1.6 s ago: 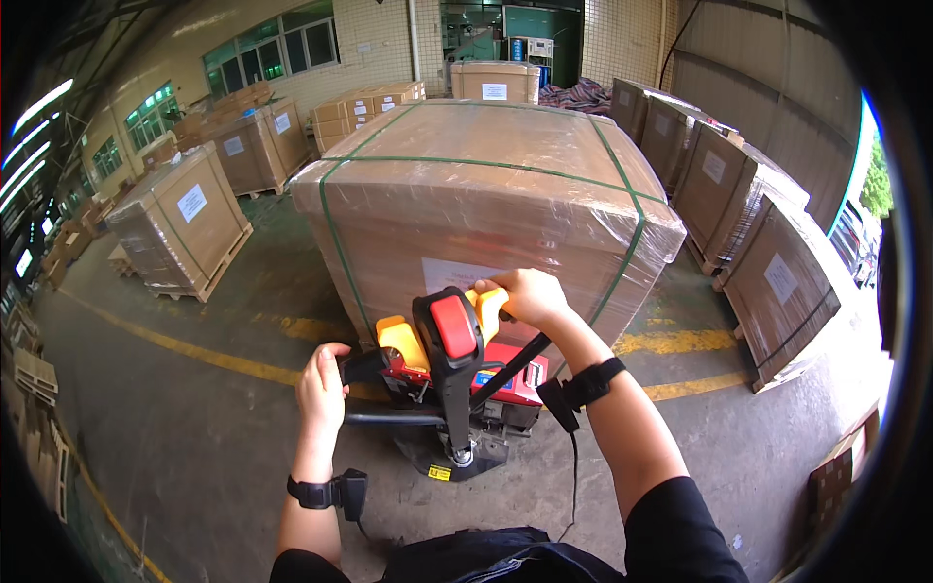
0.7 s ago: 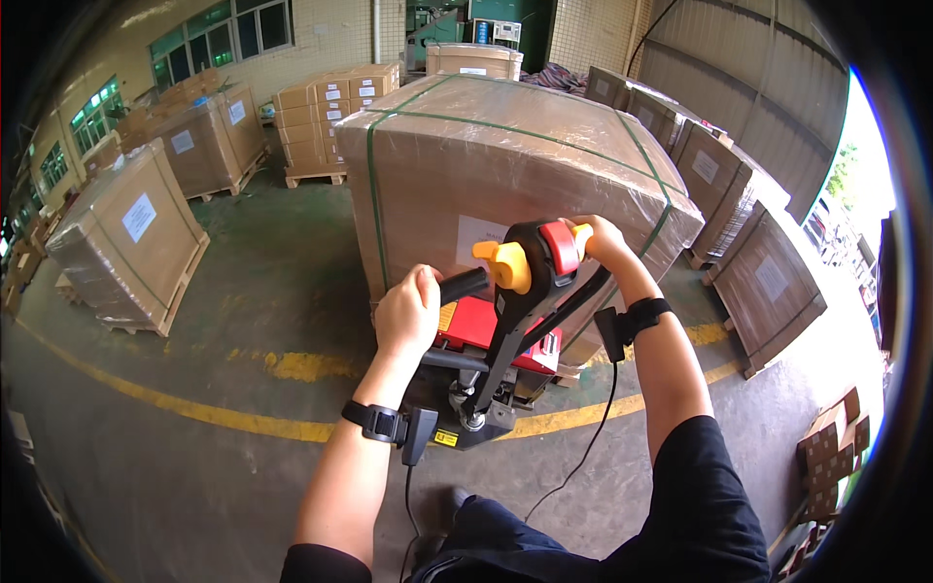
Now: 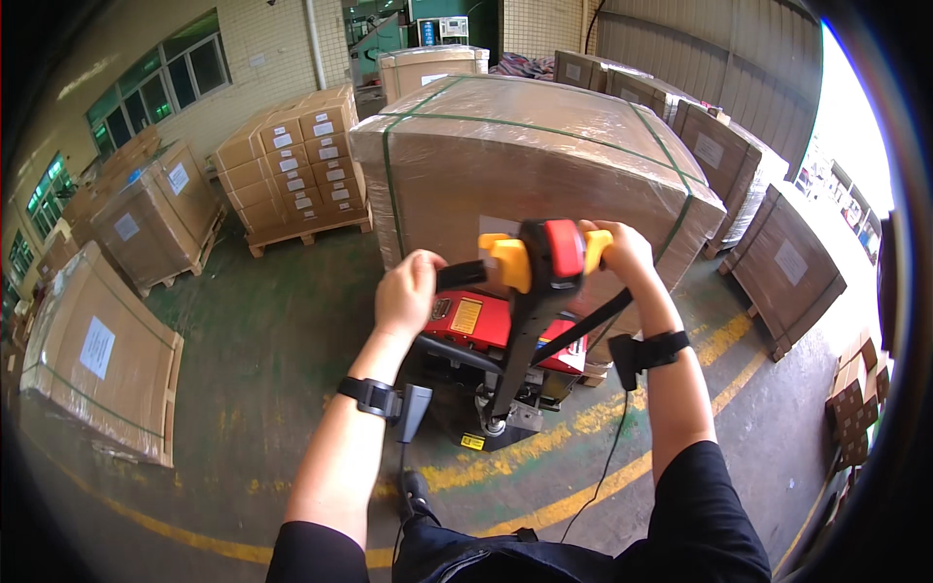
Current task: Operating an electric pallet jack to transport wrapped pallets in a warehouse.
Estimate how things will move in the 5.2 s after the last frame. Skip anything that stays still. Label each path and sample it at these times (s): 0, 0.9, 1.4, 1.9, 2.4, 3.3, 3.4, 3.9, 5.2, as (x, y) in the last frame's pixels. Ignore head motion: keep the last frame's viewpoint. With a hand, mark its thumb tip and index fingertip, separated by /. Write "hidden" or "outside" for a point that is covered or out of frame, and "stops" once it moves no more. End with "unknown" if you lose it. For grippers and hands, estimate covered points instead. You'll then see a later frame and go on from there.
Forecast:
red electric pallet jack: (507, 338) (459, 186) (487, 167) (513, 144) (538, 134) (573, 124) (574, 123) (579, 116) (551, 100)
shrink-wrapped pallet box with green straps: (528, 182) (489, 118) (491, 105) (516, 97) (531, 95) (549, 92) (549, 92) (548, 89) (527, 79)
left hand: (423, 254)/(440, 268) (437, 136)/(446, 148) (487, 123)/(492, 131) (504, 106)/(509, 116) (534, 99)/(538, 107) (564, 96)/(567, 103) (564, 95)/(567, 101) (568, 92)/(569, 97) (542, 77)/(541, 81)
right hand: (592, 241)/(587, 231) (529, 145)/(537, 158) (564, 135)/(568, 147) (563, 115)/(569, 127) (586, 109)/(590, 121) (612, 104)/(614, 111) (611, 103)/(613, 109) (611, 98)/(613, 104) (571, 78)/(573, 84)

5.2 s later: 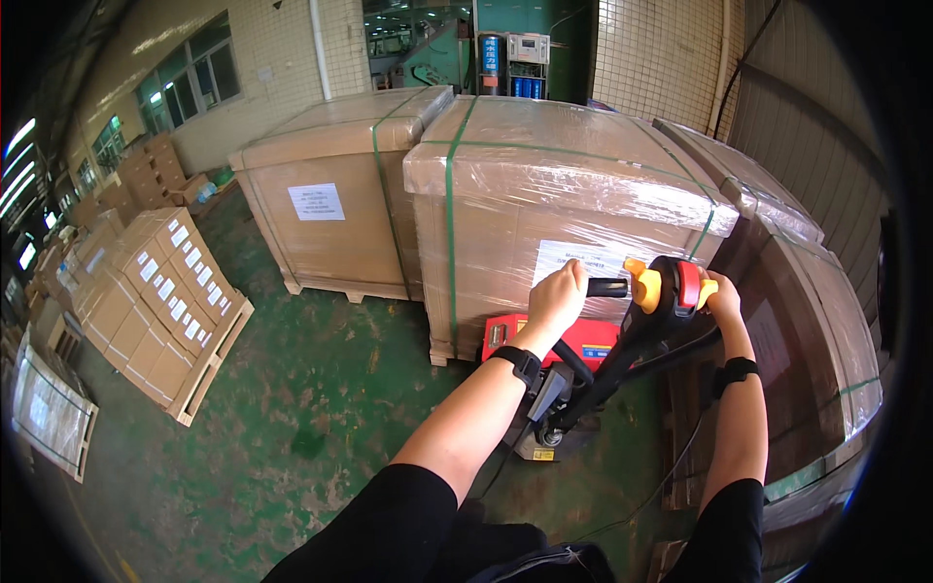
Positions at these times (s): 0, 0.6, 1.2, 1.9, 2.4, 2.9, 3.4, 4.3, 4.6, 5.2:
red electric pallet jack: (576, 354) (575, 281) (581, 263) (601, 241) (593, 255) (593, 254) (592, 255) (589, 265) (573, 284) (566, 329)
shrink-wrapped pallet box with green straps: (561, 216) (552, 188) (556, 201) stops
left hand: (578, 263)/(575, 270) (550, 186)/(555, 203) (559, 208)/(557, 221) (539, 213)/(544, 221) (574, 208)/(578, 220) (577, 207)/(580, 219) (578, 206)/(582, 218) (573, 299)/(574, 303) (528, 343)/(525, 329) outside
right hand: (698, 266)/(695, 286) (665, 209)/(667, 236) (669, 240)/(665, 258) (671, 222)/(654, 248) (670, 272)/(664, 275) (667, 241)/(658, 254) (675, 250)/(668, 261) (674, 345)/(662, 344) (662, 332)/(656, 318) (637, 341)/(637, 325)

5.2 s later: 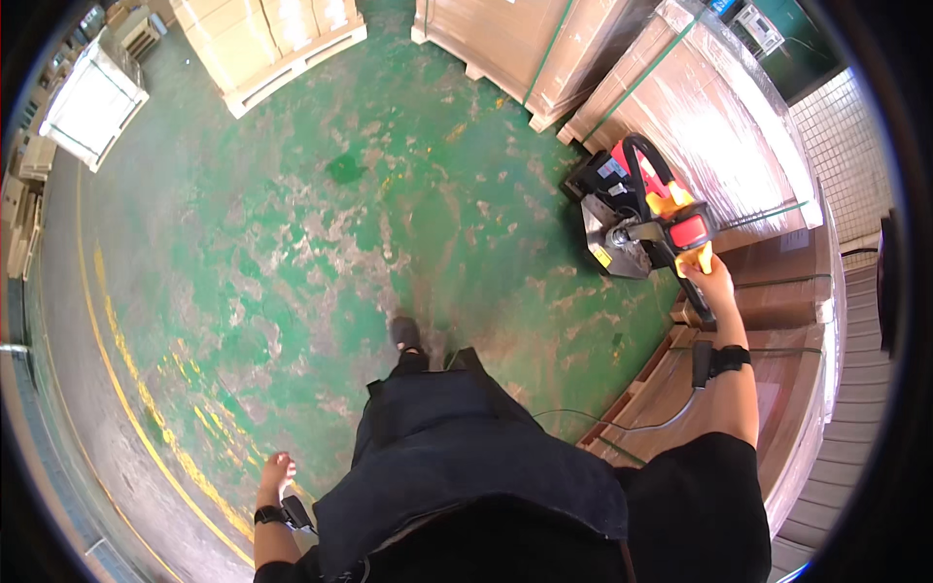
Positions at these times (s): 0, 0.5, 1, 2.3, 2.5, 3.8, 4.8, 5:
red electric pallet jack: (634, 204) (555, 256) (421, 279) (125, 217) (106, 208) (37, 229) (19, 235) (20, 234)
left hand: (283, 454)/(286, 455) (284, 540)/(284, 536) (205, 475)/(204, 470) (59, 286)/(59, 281) (57, 256)/(58, 251) (40, 230)/(42, 228) (20, 222)/(23, 225) (20, 221)/(23, 225)
right hand: (682, 270)/(690, 261) (590, 325)/(605, 311) (431, 346)/(472, 342) (119, 233)/(122, 242) (104, 220)/(108, 228) (34, 272)/(34, 277) (9, 276)/(13, 278) (9, 274)/(9, 278)

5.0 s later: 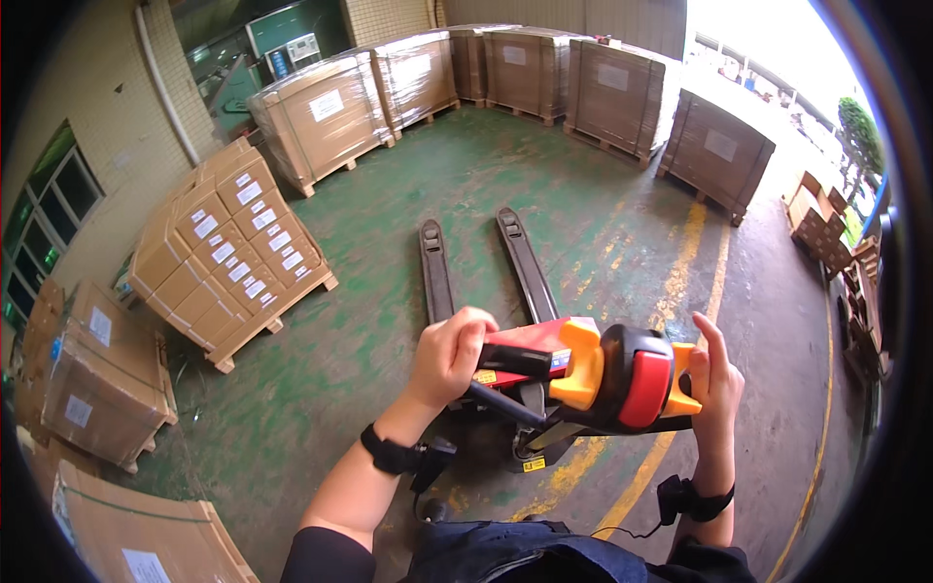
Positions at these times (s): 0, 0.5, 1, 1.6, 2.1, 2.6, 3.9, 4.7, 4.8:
red electric pallet jack: (525, 357) (494, 348) (526, 336) (577, 257) (590, 190) (571, 147) (461, 81) (386, 92) (376, 95)
left hand: (478, 320)/(488, 327) (508, 262)/(514, 276) (536, 222)/(543, 237) (563, 141)/(569, 157) (586, 103)/(588, 115) (587, 87)/(587, 93) (449, 66)/(449, 70) (354, 76)/(355, 81) (343, 78)/(344, 82)
right hand: (699, 344)/(696, 318) (681, 360)/(683, 335) (693, 323)/(689, 308) (699, 201)/(687, 192) (684, 140)/(672, 130) (649, 102)/(645, 98) (458, 56)/(457, 61) (388, 63)/(384, 64) (379, 65)/(375, 65)

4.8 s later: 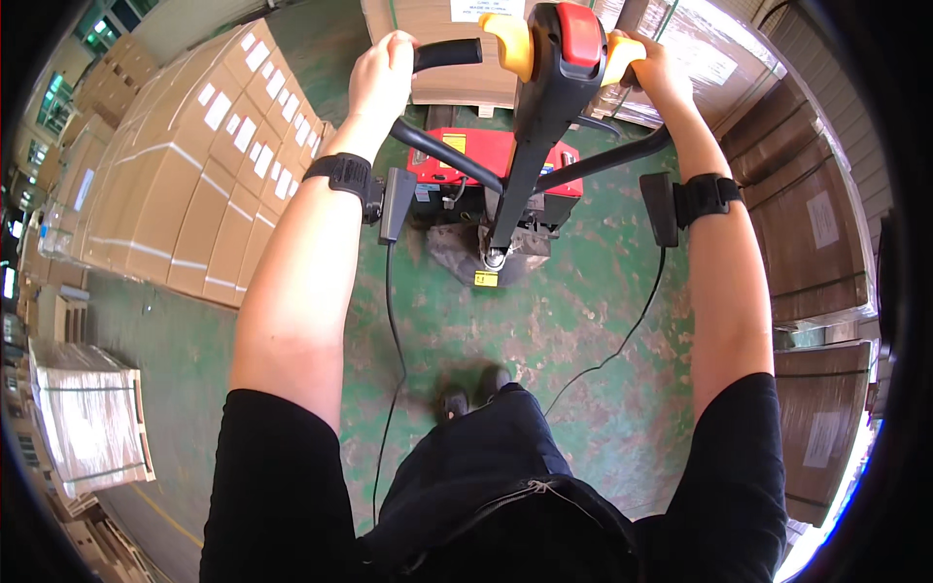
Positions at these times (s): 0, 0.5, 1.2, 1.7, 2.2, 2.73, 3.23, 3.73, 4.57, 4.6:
red electric pallet jack: (496, 175) (499, 65) (492, 77) (498, 87) (491, 88) (489, 79) (488, 73) (495, 68) (493, 96) (491, 100)
shrink-wrapped pallet box with green straps: (466, 36) (466, 36) (466, 36) (466, 36) (485, 4) (482, 2) outside (490, 3) (484, 17) (481, 20)
left hand: (402, 38)/(416, 47) outside (421, 180)/(419, 193) (420, 195)/(419, 205) (412, 282)/(404, 288) (412, 249)/(410, 252) (414, 206)/(413, 212) (423, 160)/(426, 161) (417, 290)/(409, 296) (419, 295)/(410, 301)
right hand: (622, 52)/(611, 36) outside (531, 247)/(531, 229) (527, 220)/(521, 219) (507, 314)/(517, 316) (508, 271)/(512, 288) (518, 236)/(525, 245) (536, 182)/(540, 195) (497, 301)/(508, 320) (497, 306)/(507, 325)

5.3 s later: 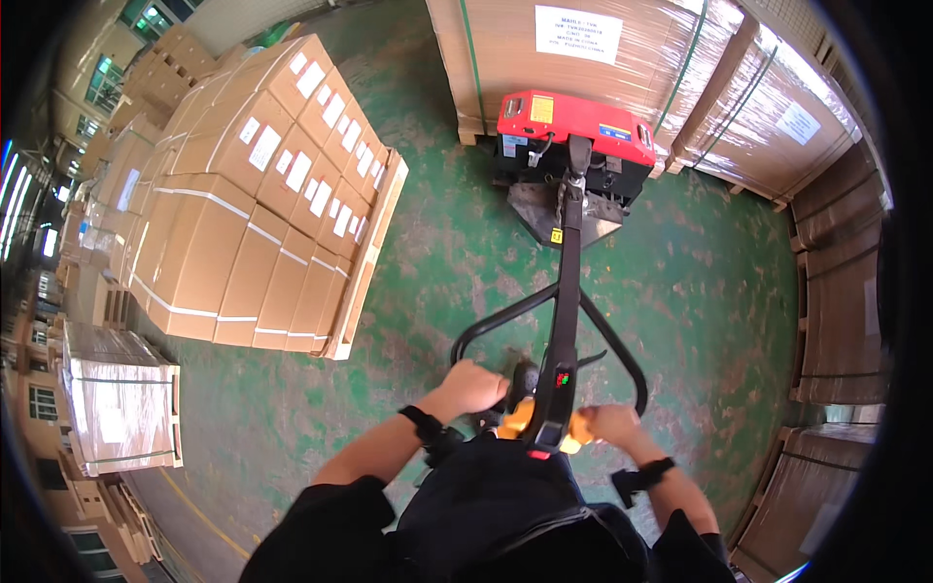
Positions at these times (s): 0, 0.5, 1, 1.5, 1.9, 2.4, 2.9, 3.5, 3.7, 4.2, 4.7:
red electric pallet jack: (576, 172) (577, 163) (590, 165) (612, 166) (637, 145) (633, 116) (631, 124) (619, 112) (619, 136) (614, 186) (577, 169)
shrink-wrapped pallet box with green straps: (576, 51) (575, 43) (597, 55) (627, 42) (622, 4) outside outside (592, 26) (597, 43) (603, 65) (582, 90)
left hand: (501, 387)/(491, 390) (495, 401)/(486, 406) (513, 335)/(509, 337) (510, 320)/(508, 322) (535, 145)/(537, 154) (542, 76)/(543, 93) unknown
right hand: (587, 422)/(583, 420) (574, 423)/(576, 420) (605, 381)/(616, 385) (633, 365)/(620, 360) (686, 202)/(670, 207) (687, 113)/(685, 143) (690, 115)/(682, 150) (674, 158)/(687, 171) (654, 229)/(678, 242) (613, 341)/(639, 322) (592, 427)/(594, 414)

